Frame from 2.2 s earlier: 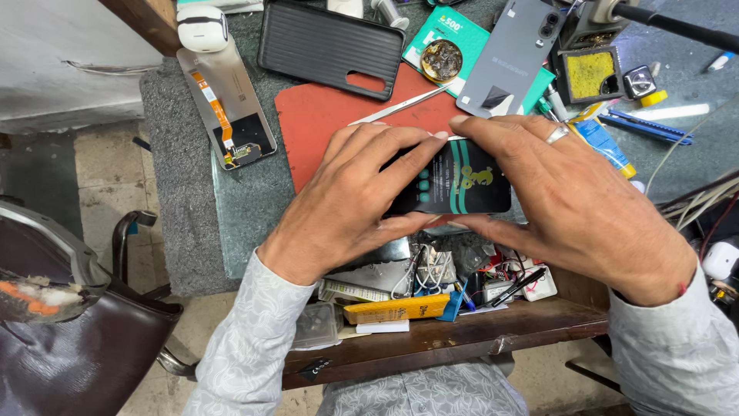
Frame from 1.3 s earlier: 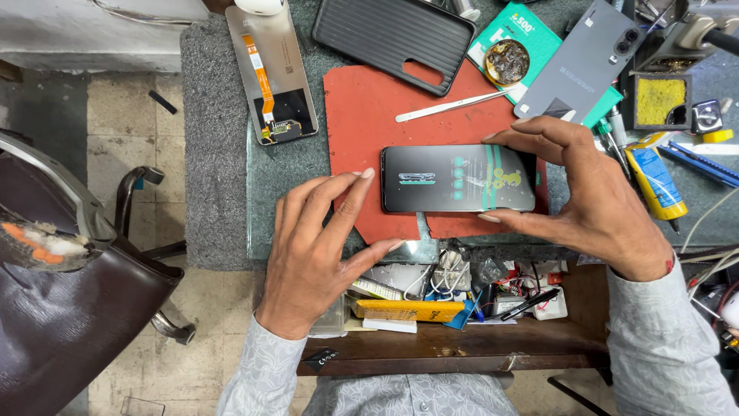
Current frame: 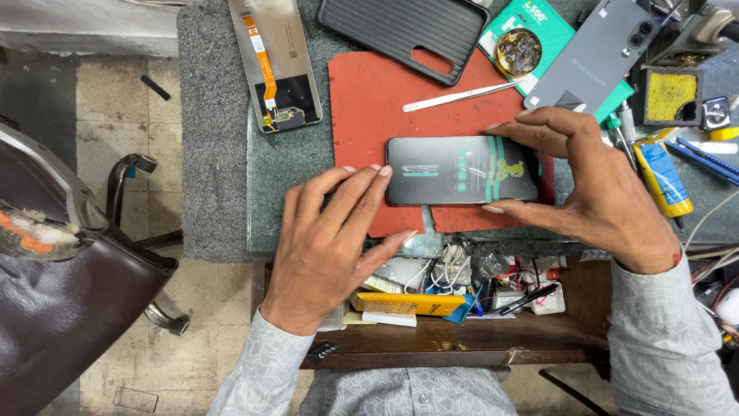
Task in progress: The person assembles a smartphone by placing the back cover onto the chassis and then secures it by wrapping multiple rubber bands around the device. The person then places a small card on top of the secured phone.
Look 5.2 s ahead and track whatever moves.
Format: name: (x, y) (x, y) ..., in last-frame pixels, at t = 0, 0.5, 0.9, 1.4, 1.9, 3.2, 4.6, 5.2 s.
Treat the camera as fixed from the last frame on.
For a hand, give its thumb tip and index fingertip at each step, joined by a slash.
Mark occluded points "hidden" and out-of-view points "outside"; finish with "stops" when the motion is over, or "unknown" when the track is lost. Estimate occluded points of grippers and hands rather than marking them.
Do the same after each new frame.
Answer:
smartphone with printed screen film: (462, 170) (460, 169) (460, 169) (460, 170) (457, 175) (562, 186) (586, 185) (543, 187)
left hand: (407, 241)/(381, 174) (420, 240)/(385, 172) (421, 234)/(388, 171) (426, 235)/(386, 169) (412, 219)/(377, 156) (552, 199)/(555, 164) (570, 192)/(575, 174) (521, 193)/(546, 162)
right hand: (496, 210)/(533, 119) (496, 211)/(533, 121) (493, 211)/(532, 123) (504, 181)/(509, 126) (488, 191)/(503, 135) (584, 192)/(619, 155) (605, 190)/(630, 164) (573, 187)/(596, 153)

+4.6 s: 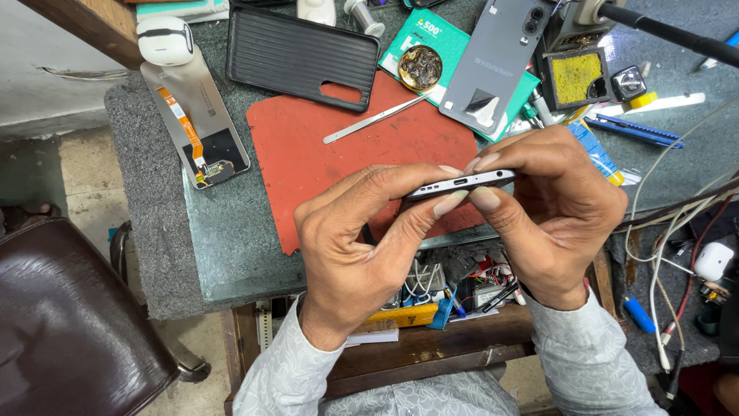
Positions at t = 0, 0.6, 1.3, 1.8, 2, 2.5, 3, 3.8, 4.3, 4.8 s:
smartphone with printed screen film: (458, 187) (434, 195) (382, 217) (452, 285) (485, 271) (361, 234) (335, 265) (338, 285) (339, 279) (345, 284)
purple phone back cover with grey inside: (497, 64) (497, 64) (497, 64) (497, 64) (497, 64) (497, 64) (502, 60) (366, 238) (353, 259) (362, 277)
left hand: (443, 198)/(440, 182) (420, 203)/(430, 171) (351, 232)/(340, 210) (435, 314)/(426, 235) (469, 298)/(455, 223) (374, 254)/(357, 221) (330, 274)/(284, 198) (256, 262)/(331, 196) (252, 265)/(326, 187) (267, 257)/(381, 227)
right hand: (479, 188)/(494, 160) (455, 190)/(469, 155) (451, 245)/(461, 223) (486, 297)/(485, 254) (487, 278)/(499, 211) (536, 150)/(570, 111) (492, 119)/(540, 84) (443, 328)/(437, 311) (399, 360)/(377, 334) (370, 387)/(359, 323)

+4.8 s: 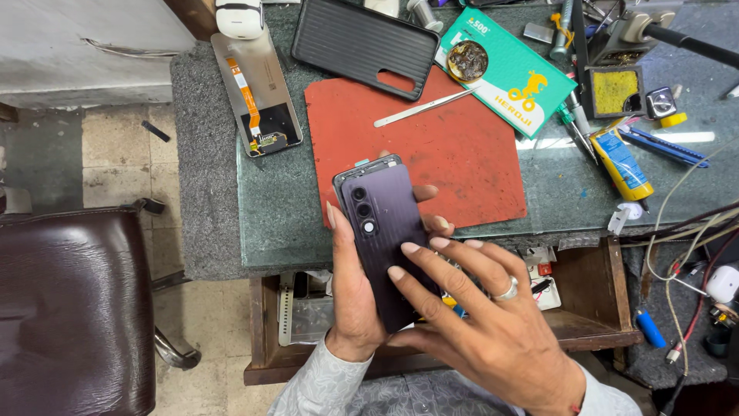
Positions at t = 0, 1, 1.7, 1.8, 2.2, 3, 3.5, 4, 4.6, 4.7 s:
smartphone with printed screen film: (387, 240) (435, 269) (423, 241) (418, 263) (373, 268) (396, 281) (408, 293) (400, 313) (392, 270) (388, 265)
purple phone back cover with grey inside: (393, 246) (439, 267) hidden hidden hidden hidden hidden (417, 309) hidden hidden
orange rubber band: hidden hidden hidden hidden hidden (514, 289) (493, 280) (447, 286) (501, 277) (510, 264)
left hand: (317, 208)/(425, 191) (382, 234)/(448, 225) (424, 246)/(380, 179) (420, 270)/(402, 220) (373, 275)/(368, 250) (399, 287)/(393, 253) (406, 293)/(414, 271) (394, 314)/(391, 297) (387, 279)/(388, 251) (388, 272)/(384, 255)
right hand: (400, 341)/(400, 275) (425, 259)/(433, 199) (446, 295)/(458, 253) (453, 307)/(456, 269) (548, 276)/(540, 266) (525, 299)/(523, 289) (502, 289)/(510, 283) (479, 257)/(494, 244) (495, 301)/(496, 250) (495, 300)/(508, 221)

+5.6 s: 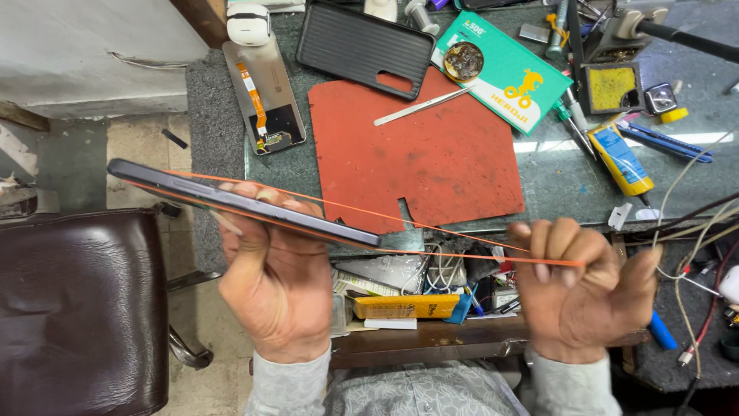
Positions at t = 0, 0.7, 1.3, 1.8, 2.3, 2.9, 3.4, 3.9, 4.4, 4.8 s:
smartphone with printed screen film: (242, 205) (409, 301) (386, 275) (394, 248) (394, 305) (355, 292) (354, 287) (357, 287) (361, 288) (366, 288)
purple phone back cover with grey inside: (245, 200) (409, 301) (386, 275) (394, 248) (395, 298) hidden hidden hidden hidden hidden
orange rubber band: (358, 225) (434, 281) (409, 251) (403, 225) (408, 292) (335, 293) (337, 293) (340, 291) (343, 294) (349, 294)
left hand: (240, 221)/(225, 192) (415, 295)/(410, 282) (404, 282)/(410, 271) (415, 270)/(424, 249) (344, 301)/(335, 272) (366, 292)/(355, 275) (367, 288)/(349, 266) (369, 285)/(356, 269) (372, 287)/(357, 268) (378, 289)/(364, 272)
right hand: (666, 258)/(566, 283) (457, 384)/(438, 263) (440, 370)/(440, 265) (450, 310)/(443, 284) (480, 317)/(478, 295) (483, 314)/(467, 302) (531, 290)/(553, 286) (553, 280)/(557, 282) (550, 273)/(547, 263) (580, 290)/(579, 289)

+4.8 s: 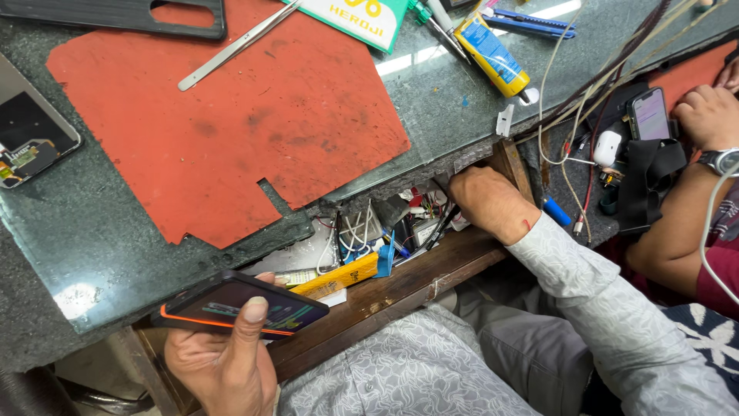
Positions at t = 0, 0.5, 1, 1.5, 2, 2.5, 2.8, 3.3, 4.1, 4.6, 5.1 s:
smartphone with printed screen film: (240, 306) (243, 307) (242, 307) (240, 307) (248, 303) (264, 294) (265, 295) (289, 302) (286, 314) outside outside
orange rubber band: (219, 325) (222, 325) (220, 324) (220, 324) (220, 316) (238, 309) (241, 311) (258, 309) (260, 330) outside outside
pink rubber band: hidden hidden hidden hidden hidden (365, 244) (358, 240) (346, 234) (318, 305) (138, 271) (196, 308)
left hand: (257, 301)/(231, 287) (264, 303)/(236, 287) (265, 303)/(237, 286) (264, 304)/(236, 289) (270, 299)/(251, 281) (281, 291)/(258, 270) (285, 289)/(259, 264) (305, 297)/(280, 270) (311, 307)/(294, 304) outside outside
right hand: (467, 196)/(466, 195) (463, 201)/(465, 200) (458, 205)/(462, 200) (458, 210)/(461, 202) (473, 208)/(470, 198) (388, 240)/(360, 207) (362, 215)/(353, 195) (366, 238)/(315, 181) (331, 405)/(272, 222) (347, 272)/(373, 247) (472, 156)/(271, 175)

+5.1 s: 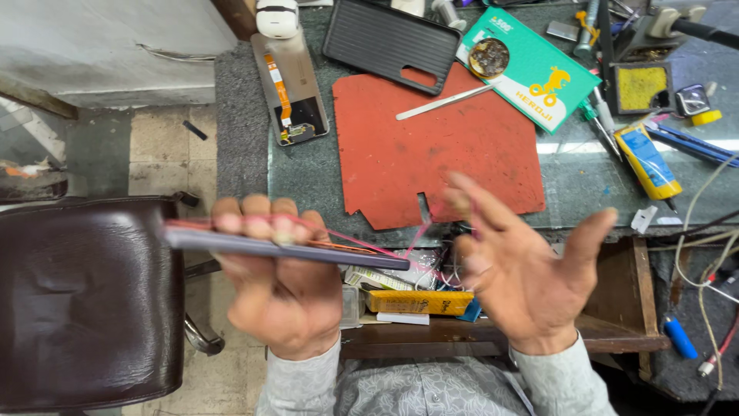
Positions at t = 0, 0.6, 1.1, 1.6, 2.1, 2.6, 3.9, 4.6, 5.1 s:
smartphone with printed screen film: (286, 251) (395, 301) (396, 288) (408, 255) (435, 282) (441, 280) (462, 184) (472, 185) (477, 188)
purple phone back cover with grey inside: hidden (395, 299) (396, 288) (418, 282) (435, 276) (442, 275) hidden hidden hidden
orange rubber band: (318, 244) (382, 328) (382, 318) (407, 272) hidden hidden hidden hidden hidden
pink rubber band: (381, 248) (427, 285) (413, 269) (408, 259) (441, 273) (445, 272) (461, 177) (468, 178) (484, 183)
left hand: (230, 263)/(233, 229) (426, 323)/(407, 290) (422, 314)/(404, 283) (375, 262)/(354, 239) (401, 293)/(391, 272) (409, 292)/(400, 272) (451, 192)/(447, 170) (453, 193)/(460, 164) (440, 198)/(460, 174)
right hand: (628, 216)/(461, 185) (439, 344)/(424, 289) (432, 332)/(431, 259) (471, 270)/(473, 250) (496, 285)/(501, 261) (495, 284)/(503, 262) (470, 192)/(477, 174) (481, 192)/(479, 176) (501, 208)/(509, 174)

